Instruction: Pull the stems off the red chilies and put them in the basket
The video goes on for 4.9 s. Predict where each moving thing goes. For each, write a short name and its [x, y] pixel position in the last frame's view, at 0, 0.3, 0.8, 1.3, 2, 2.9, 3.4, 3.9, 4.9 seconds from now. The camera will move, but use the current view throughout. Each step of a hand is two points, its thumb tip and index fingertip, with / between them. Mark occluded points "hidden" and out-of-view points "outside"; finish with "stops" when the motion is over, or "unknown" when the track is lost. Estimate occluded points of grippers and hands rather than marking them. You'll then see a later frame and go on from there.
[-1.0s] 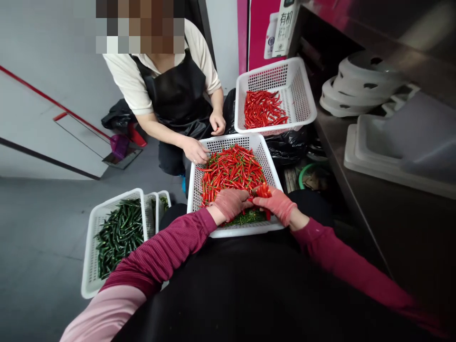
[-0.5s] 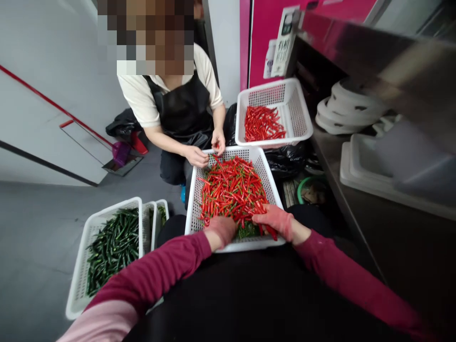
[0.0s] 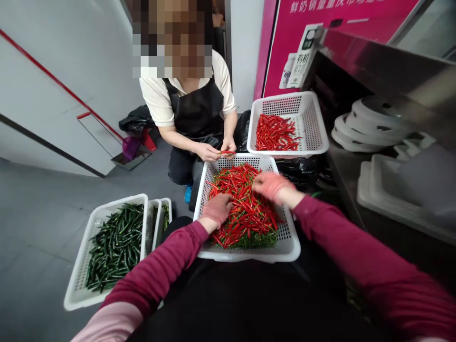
bunch of red chilies: hidden hidden hidden [261, 216] [276, 224] [261, 216] [258, 233] [262, 230] [268, 224]
left hand: [234, 205]/[234, 202] [239, 206]/[236, 207] [252, 209]/[245, 219] [263, 230]/[256, 238] [247, 226]/[240, 222] [250, 224]/[247, 233] [243, 208]/[246, 215] [252, 220]/[246, 232] [256, 232]/[252, 234]
right hand: [256, 179]/[259, 180] [244, 212]/[248, 208] [253, 208]/[251, 208] [263, 211]/[259, 214] [267, 215]/[269, 214] [253, 208]/[256, 215] [250, 216]/[249, 224] unknown

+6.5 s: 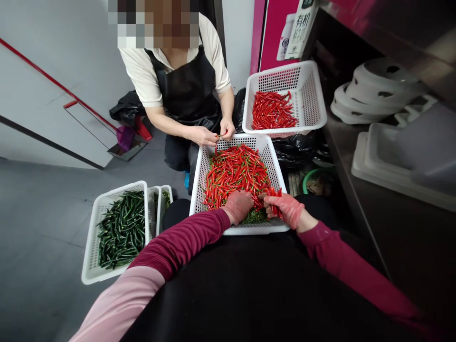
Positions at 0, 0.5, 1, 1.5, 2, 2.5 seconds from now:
bunch of red chilies: [274, 198] [267, 192] [266, 200] [267, 203] [263, 196] [274, 203]
left hand: [250, 207]/[248, 205] [258, 204]/[249, 211] [249, 211]/[239, 213] [248, 206]/[242, 206] [248, 204]/[241, 211] [244, 211]/[238, 211]
right hand: [263, 199]/[263, 197] [254, 191]/[259, 195] [257, 191]/[262, 191] [252, 202]/[256, 199] [251, 195]/[256, 195] [265, 192]/[269, 194]

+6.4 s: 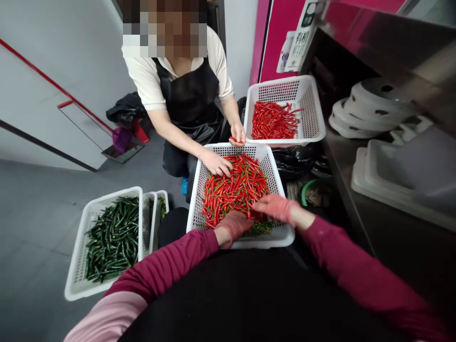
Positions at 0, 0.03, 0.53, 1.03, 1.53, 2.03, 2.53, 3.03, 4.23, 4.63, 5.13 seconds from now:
bunch of red chilies: hidden hidden hidden [264, 218] [281, 216] [260, 212] [269, 217] [256, 218] [256, 216] [273, 221] [251, 222]
left hand: [254, 225]/[250, 230] [254, 225]/[250, 231] [245, 215]/[240, 218] [250, 224]/[246, 225] [246, 227]/[241, 221] [252, 227]/[248, 231] [245, 227]/[241, 224] [247, 219]/[244, 224] [246, 204]/[245, 210] [237, 220]/[231, 217] [246, 211]/[242, 220]
right hand: [254, 198]/[259, 205] [248, 212]/[254, 219] [243, 224]/[249, 230] [254, 224]/[254, 221] [269, 204]/[273, 210] [249, 210]/[253, 216] [260, 208]/[262, 209] [244, 226]/[252, 227] [248, 216]/[246, 215] [262, 214]/[259, 212] [246, 223]/[243, 216]

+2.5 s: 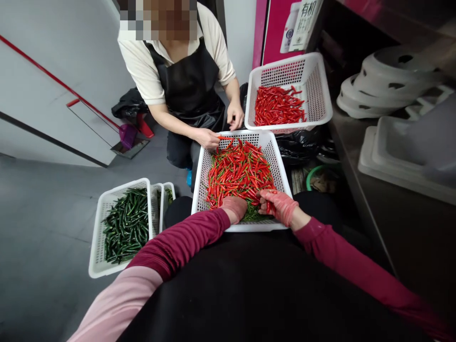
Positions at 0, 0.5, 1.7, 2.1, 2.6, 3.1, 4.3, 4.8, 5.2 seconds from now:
bunch of red chilies: [269, 201] [257, 203] [256, 199] [273, 204] [252, 205] [264, 206] [260, 210] hidden hidden
left hand: [247, 212]/[243, 210] [248, 203]/[245, 208] [246, 188]/[245, 194] [238, 205]/[233, 202] [246, 195]/[243, 204] [239, 203]/[241, 194] [257, 218]/[257, 216] [239, 208]/[243, 202] [229, 217]/[228, 217]
right hand: [260, 192]/[263, 194] [245, 210]/[253, 211] [248, 199]/[246, 199] [263, 198]/[260, 196] [246, 207]/[244, 201] [261, 201]/[247, 195] [258, 221]/[238, 204] unknown

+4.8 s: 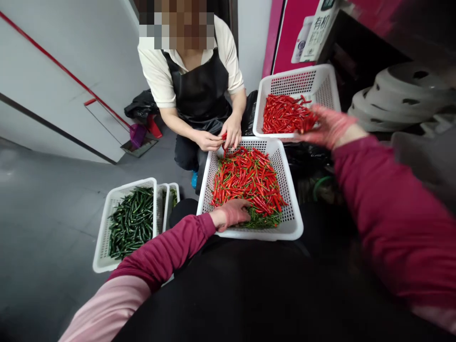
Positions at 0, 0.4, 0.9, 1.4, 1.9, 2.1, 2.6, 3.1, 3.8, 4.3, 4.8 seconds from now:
bunch of red chilies: hidden hidden hidden hidden hidden [267, 200] [257, 203] [255, 203] [263, 200] [252, 200] [266, 225]
left hand: [244, 215]/[248, 208] [233, 223]/[232, 223] [234, 217]/[233, 217] [252, 212]/[247, 222] [251, 198]/[243, 196] [250, 192]/[245, 191] [252, 209]/[250, 212] [242, 185]/[240, 190] [242, 198]/[233, 209] [244, 196]/[244, 199] [259, 204]/[251, 211]

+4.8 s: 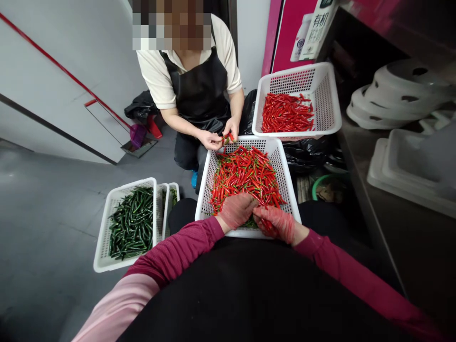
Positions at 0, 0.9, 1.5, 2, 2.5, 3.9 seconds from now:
bunch of red chilies: [265, 222] [279, 213] [263, 208] [263, 198] [277, 212] [272, 204]
left hand: [258, 202]/[251, 209] [253, 206]/[245, 206] [246, 209]/[245, 213] [249, 190]/[247, 195] [247, 201]/[246, 197] [243, 215]/[245, 216]
right hand: [254, 208]/[260, 218] [266, 200]/[266, 202] [255, 210]/[255, 212] [250, 202]/[251, 199] [268, 205]/[261, 201] [260, 208]/[262, 207]

